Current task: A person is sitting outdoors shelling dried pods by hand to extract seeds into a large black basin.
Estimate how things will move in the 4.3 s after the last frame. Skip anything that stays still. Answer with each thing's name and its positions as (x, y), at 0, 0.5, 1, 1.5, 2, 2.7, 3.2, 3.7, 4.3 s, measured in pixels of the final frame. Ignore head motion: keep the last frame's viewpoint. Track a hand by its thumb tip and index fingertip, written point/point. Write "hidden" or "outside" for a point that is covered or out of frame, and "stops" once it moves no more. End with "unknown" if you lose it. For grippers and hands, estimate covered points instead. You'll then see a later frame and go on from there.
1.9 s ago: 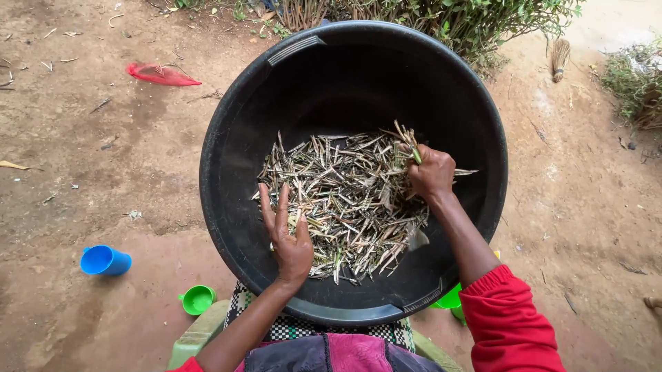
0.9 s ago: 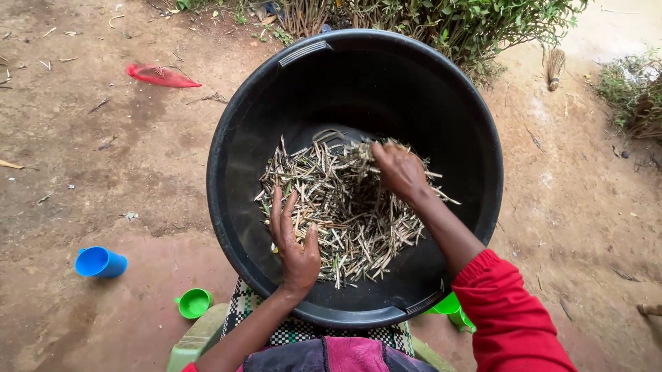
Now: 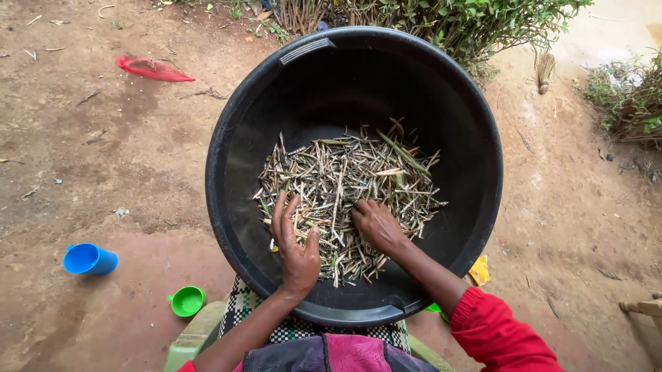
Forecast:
left hand: (315, 227)/(301, 199) (314, 225)/(304, 198) (315, 222)/(311, 202) (347, 238)/(346, 240) (336, 232)/(342, 234) (338, 239)/(342, 240) (337, 237)/(336, 238) (321, 229)/(325, 229) (338, 230)/(331, 233)
right hand: (360, 224)/(354, 216) (373, 179)/(389, 194) (339, 232)/(343, 226) (345, 245)/(350, 247) (354, 239)/(349, 236) (345, 245)/(340, 251) (351, 231)/(350, 235) (348, 219)/(346, 219) (340, 247)/(336, 247)

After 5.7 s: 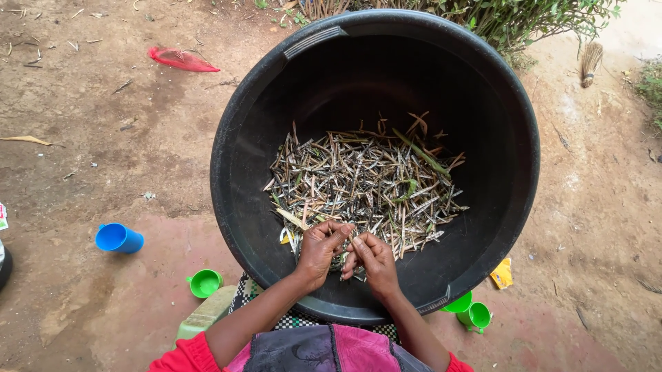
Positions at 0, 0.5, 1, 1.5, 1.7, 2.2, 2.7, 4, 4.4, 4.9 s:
left hand: (353, 225)/(354, 228) (349, 226)/(352, 224) (353, 226)/(350, 226) (352, 224)/(352, 220) (355, 227)/(350, 223) (337, 228)/(341, 210) (328, 218)/(334, 209) (349, 224)/(351, 223) (356, 228)/(356, 222) (354, 232)/(353, 228)
right hand: (356, 239)/(349, 248) (362, 235)/(355, 244) (363, 234)/(358, 234) (365, 233)/(363, 230) (354, 242)/(355, 240) (369, 231)/(366, 220) (364, 233)/(363, 231) (354, 240)/(351, 244) (358, 238)/(353, 244) (357, 236)/(353, 245)

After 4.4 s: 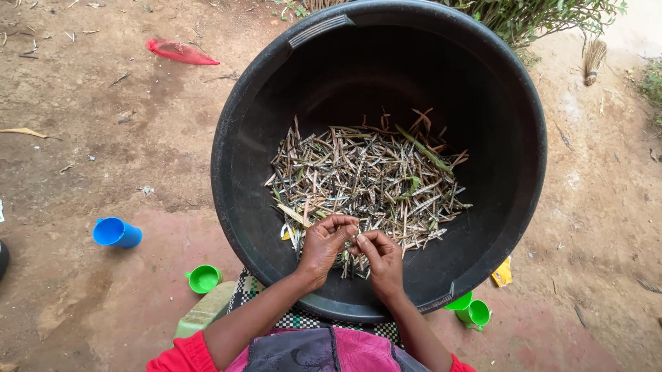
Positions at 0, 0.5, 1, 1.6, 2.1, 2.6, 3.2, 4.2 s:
right hand: (360, 236)/(355, 242) (359, 233)/(355, 242) (375, 230)/(370, 238) (368, 233)/(367, 223) (373, 226)/(377, 210) (358, 236)/(358, 234) (356, 238)/(353, 239) (369, 233)/(366, 238)

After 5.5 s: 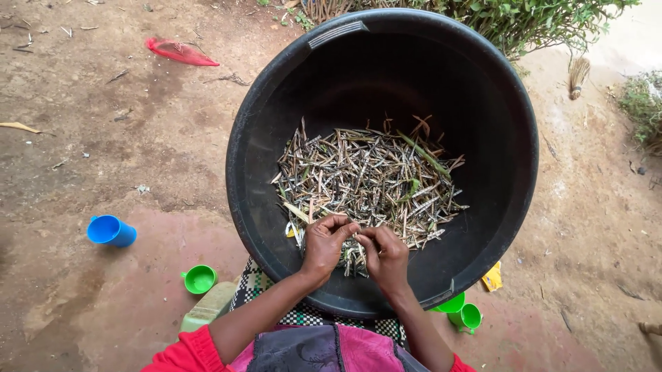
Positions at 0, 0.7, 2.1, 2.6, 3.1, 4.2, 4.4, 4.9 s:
thin dried pod: (357, 232) (359, 232) (355, 235) (360, 230) (365, 230) (357, 233) (360, 234) (370, 237)
left hand: (359, 223)/(356, 225) (355, 226)/(360, 222) (358, 227)/(357, 228) (355, 223)/(360, 222) (370, 243)/(359, 217) (360, 230)/(355, 223) (361, 233)/(354, 232) (367, 241)/(367, 234)
right hand: (357, 235)/(359, 236) (363, 233)/(356, 243) (356, 240)/(358, 239) (367, 231)/(362, 233) (370, 230)/(366, 227) (361, 237)/(357, 237) (360, 238)/(356, 238) (376, 234)/(371, 247)

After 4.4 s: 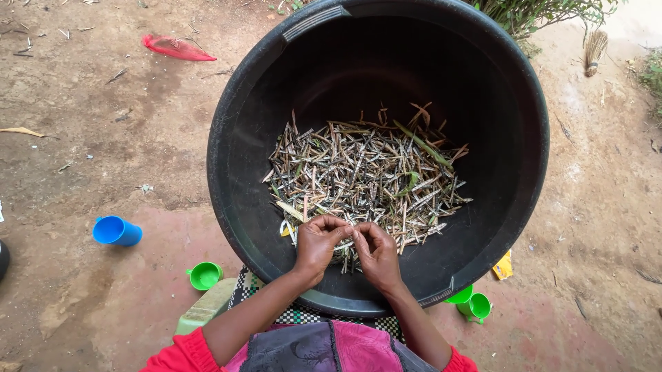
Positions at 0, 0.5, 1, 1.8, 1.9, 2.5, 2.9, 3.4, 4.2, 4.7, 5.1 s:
left hand: (355, 227)/(348, 226) (360, 235)/(360, 227) (357, 231)/(359, 220) (346, 220)/(348, 211) (346, 220)/(348, 212) (353, 220)/(346, 218) (349, 223)/(347, 220) (349, 226)/(350, 219) (356, 231)/(347, 235) (346, 227)/(343, 227) (352, 233)/(350, 228)
right hand: (354, 232)/(350, 232) (370, 227)/(365, 240) (375, 188)/(387, 187) (368, 205)/(373, 205) (364, 204)/(371, 196) (347, 241)/(350, 237) (345, 238)/(342, 241) (357, 236)/(354, 244) (367, 227)/(358, 235) (363, 227)/(363, 230) (355, 230)/(352, 223)

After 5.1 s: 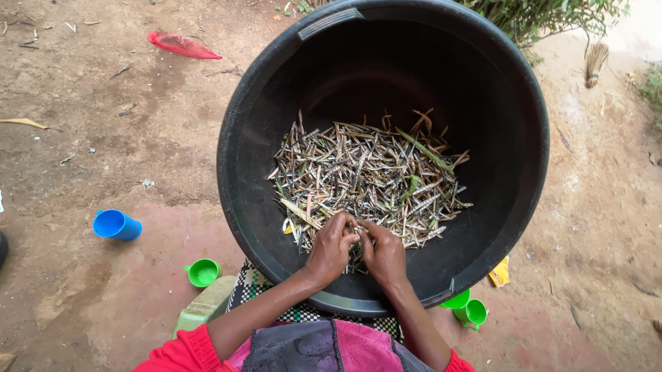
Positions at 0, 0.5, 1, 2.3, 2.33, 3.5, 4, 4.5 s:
left hand: (357, 233)/(355, 227) (349, 236)/(352, 235) (355, 237)/(357, 235) (351, 263)/(353, 262) (351, 264)/(352, 262) (357, 223)/(357, 223) (364, 227)/(361, 221) (340, 220)/(349, 223)
right hand: (360, 230)/(356, 223) (335, 182)/(341, 181) (391, 208)/(386, 204) (342, 210)/(336, 214) (342, 209)/(335, 212) (361, 233)/(356, 239) (370, 228)/(367, 232) (419, 217)/(418, 221)

